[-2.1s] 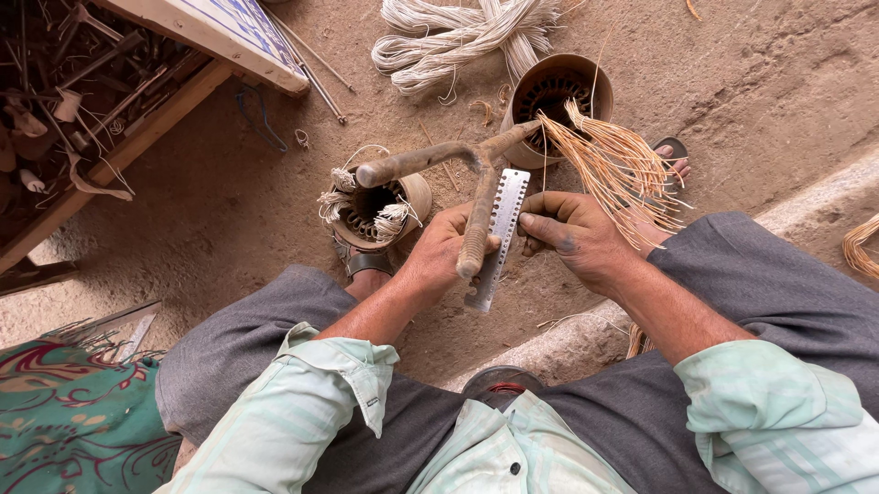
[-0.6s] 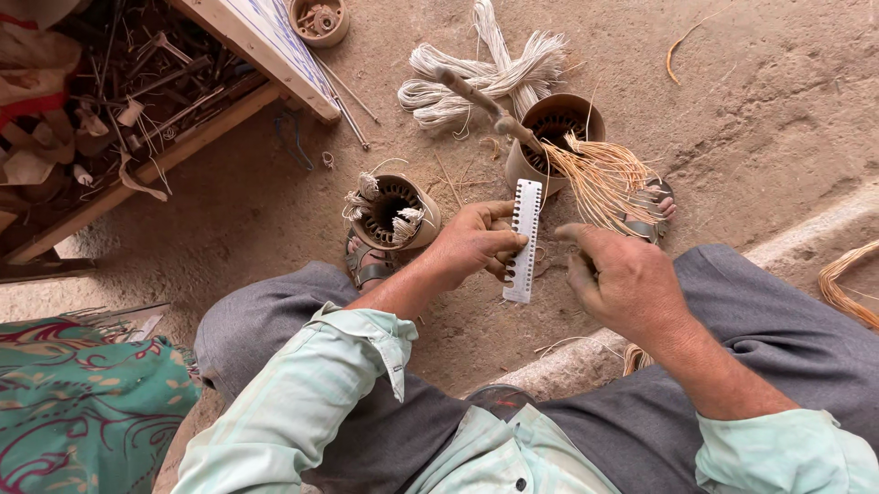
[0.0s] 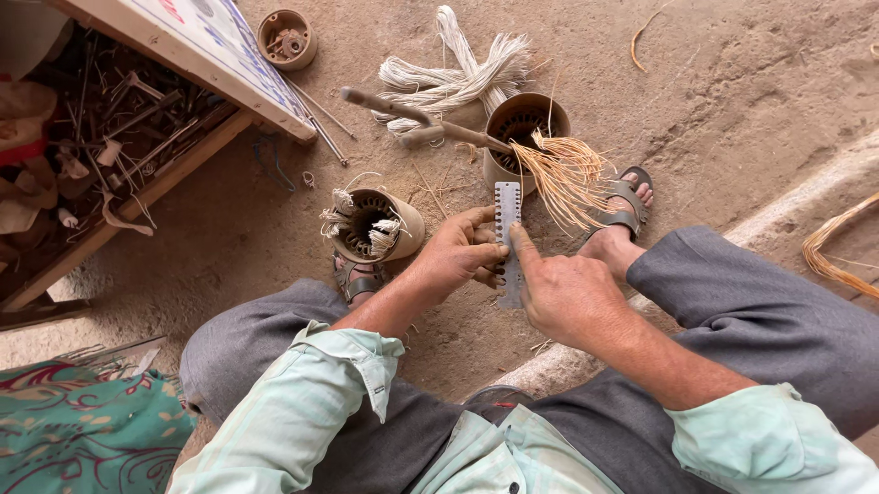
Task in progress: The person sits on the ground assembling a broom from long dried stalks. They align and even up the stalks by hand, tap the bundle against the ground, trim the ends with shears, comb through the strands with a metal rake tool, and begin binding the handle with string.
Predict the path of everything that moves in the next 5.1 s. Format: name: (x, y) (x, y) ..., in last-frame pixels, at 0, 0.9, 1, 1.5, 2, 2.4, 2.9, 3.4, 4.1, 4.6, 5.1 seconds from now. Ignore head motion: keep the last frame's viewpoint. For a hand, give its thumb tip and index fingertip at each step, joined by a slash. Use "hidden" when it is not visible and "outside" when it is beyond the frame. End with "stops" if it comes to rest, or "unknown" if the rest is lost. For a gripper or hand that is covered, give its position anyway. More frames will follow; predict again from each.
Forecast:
notched metal gauge plate: (508, 243) (507, 246) (506, 245) (507, 244) (506, 242) (506, 243) (507, 243) (510, 239) (461, 212) (455, 247) (480, 278)
left hand: (504, 249)/(507, 211) (505, 253)/(504, 214) (505, 251)/(503, 213) (506, 250)/(502, 208) (505, 248)/(499, 208) (504, 249)/(497, 208) (505, 248)/(501, 207) (503, 246)/(506, 204) (456, 212)/(455, 203) (451, 255)/(449, 246) (478, 295)/(476, 285)
right hand: (531, 287)/(527, 223) (526, 277)/(522, 225) (526, 277)/(522, 224) (529, 276)/(522, 222) (527, 277)/(521, 221) (528, 278)/(521, 221) (531, 269)/(524, 218) (523, 232)/(516, 212) (532, 219)/(529, 217) (546, 213)/(593, 155) (491, 164)/(514, 131)

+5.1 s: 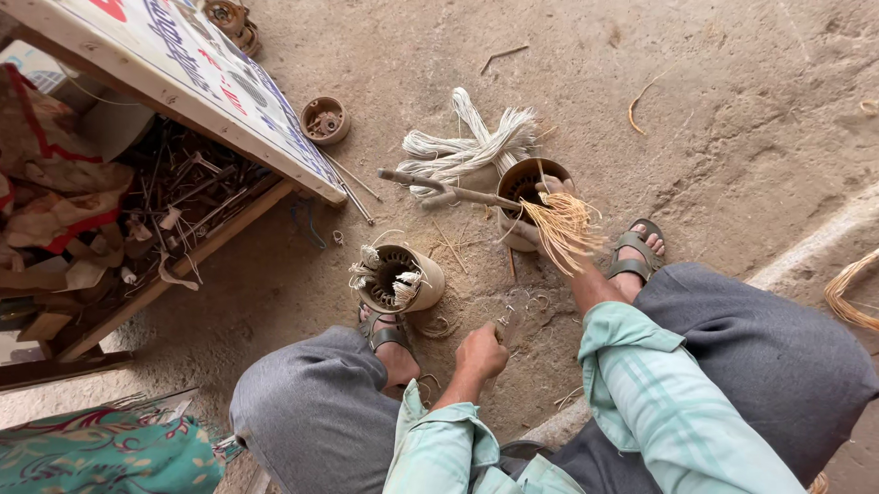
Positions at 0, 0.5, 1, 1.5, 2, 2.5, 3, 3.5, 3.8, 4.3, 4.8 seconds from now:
notched metal gauge plate: (499, 331) hidden hidden hidden (497, 380) (497, 380) (497, 380) (497, 380) hidden hidden hidden
bundle of golden strands: (558, 224) (627, 145) (727, 238) (736, 297) (716, 295) (715, 317) (706, 324) (719, 354) (602, 280) (778, 354) (682, 376)
single thin pale strand: hidden hidden hidden hidden hidden hidden hidden hidden (688, 237) outside outside
left hand: (497, 348)/(495, 338) (494, 340)/(495, 332) (540, 294)/(511, 261) (592, 343)/(572, 300) (613, 357)/(592, 345) (595, 336)/(571, 344) (616, 377)/(586, 392) (634, 422)/(609, 431) (596, 354)/(574, 371) (569, 351)/(550, 345) (548, 339)/(532, 334)
right hand: (503, 223)/(523, 193) (601, 118)/(574, 148) (689, 185)/(652, 214) (668, 246)/(637, 279) (669, 268)/(649, 305) (779, 325)/(724, 217) (742, 299)/(728, 207) (718, 256)/(669, 253) (719, 246)/(697, 268) (632, 368)/(657, 371) (619, 272)/(677, 234)

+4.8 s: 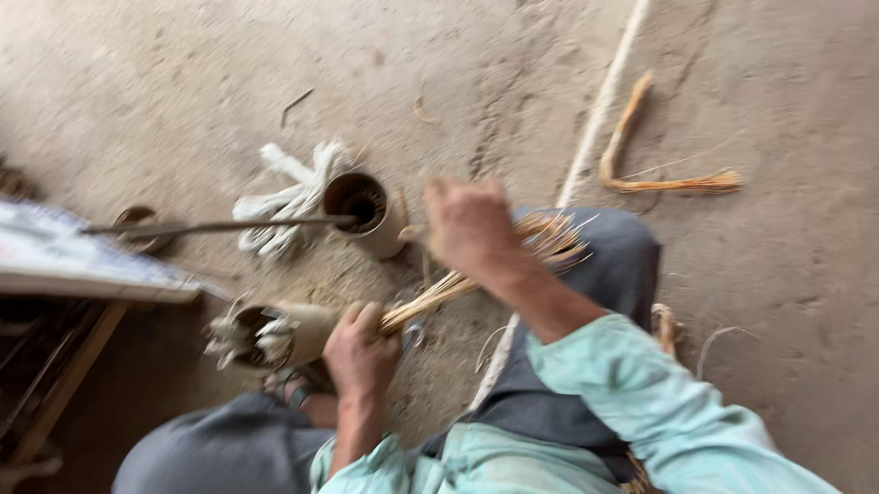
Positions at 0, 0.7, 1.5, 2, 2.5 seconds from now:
bundle of golden strands: (460, 283) (448, 251) (457, 207) (361, 255) (361, 260)
left hand: (397, 317)/(382, 320) (438, 336)/(425, 359) (409, 307)/(397, 324) (380, 290)/(416, 306) (381, 290)/(416, 306)
right hand: (407, 233)/(432, 185) (434, 293)/(419, 270) (409, 269)/(416, 267) (442, 275)/(452, 265) (429, 372)/(411, 355)

